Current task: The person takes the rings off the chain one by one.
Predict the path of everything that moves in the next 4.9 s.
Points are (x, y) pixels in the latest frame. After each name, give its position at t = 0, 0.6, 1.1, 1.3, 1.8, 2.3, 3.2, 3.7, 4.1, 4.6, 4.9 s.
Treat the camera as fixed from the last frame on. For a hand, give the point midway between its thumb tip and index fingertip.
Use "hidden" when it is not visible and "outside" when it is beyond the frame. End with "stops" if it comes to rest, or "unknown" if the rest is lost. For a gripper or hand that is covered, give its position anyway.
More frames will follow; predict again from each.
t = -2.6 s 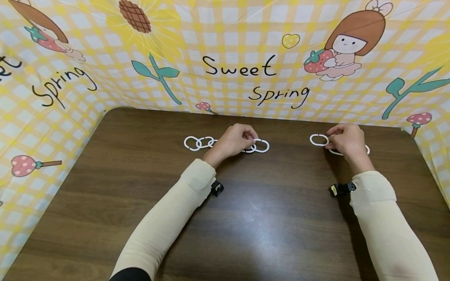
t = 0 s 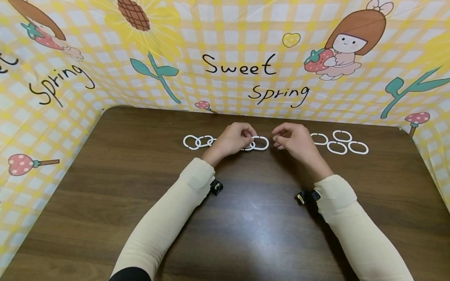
left hand: (246, 138) (245, 138) (246, 137) (245, 138) (245, 137) (238, 136) (234, 144) (236, 147) (236, 148) (236, 147) (237, 144)
right hand: (265, 137) (257, 139) stops

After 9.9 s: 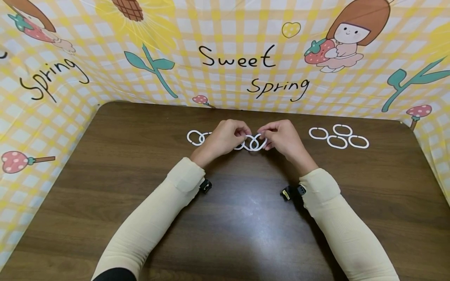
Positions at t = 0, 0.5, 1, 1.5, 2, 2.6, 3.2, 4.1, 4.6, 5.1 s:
white plastic ring: (259, 142) (259, 142) (259, 142) (262, 142) (270, 140) (288, 139) (317, 142) (353, 151) stops
right hand: (252, 133) (252, 134) (253, 134) (256, 134) (265, 132) (284, 132) (313, 136) (350, 146) (352, 147) (352, 148)

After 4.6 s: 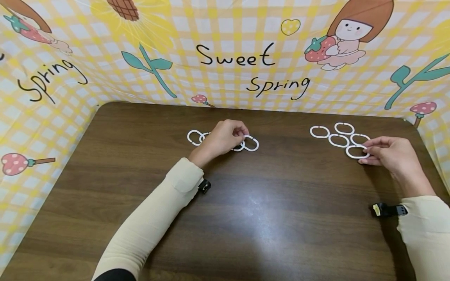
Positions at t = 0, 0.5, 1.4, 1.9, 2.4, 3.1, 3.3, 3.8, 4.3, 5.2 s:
right hand: (353, 146) (354, 148) (355, 152) (357, 145) (342, 136) (309, 133) (300, 131) (276, 134) (262, 137) (249, 139)

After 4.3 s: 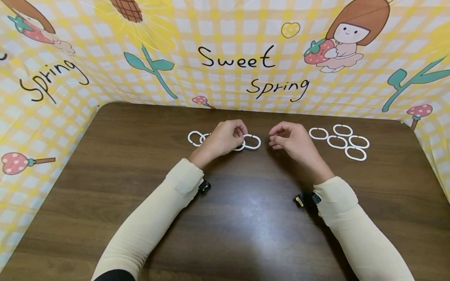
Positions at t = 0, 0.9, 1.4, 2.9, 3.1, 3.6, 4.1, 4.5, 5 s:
chain of white plastic rings: (205, 138) (205, 139) (204, 139) (232, 147) stops
right hand: (263, 137) (250, 139) stops

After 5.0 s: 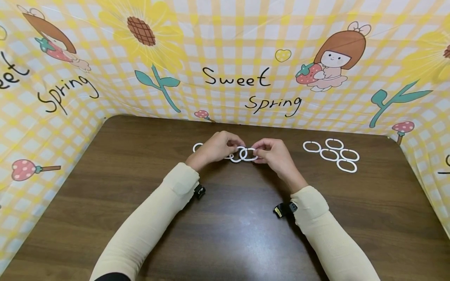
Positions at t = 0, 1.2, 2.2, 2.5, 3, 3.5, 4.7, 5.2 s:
white plastic ring: (249, 155) (246, 156) (247, 159) (247, 159) (248, 159) (248, 161) (287, 153) (309, 156)
right hand: (245, 151) (241, 152) (241, 154) (241, 154) (241, 154) (242, 155) (285, 148) (306, 151)

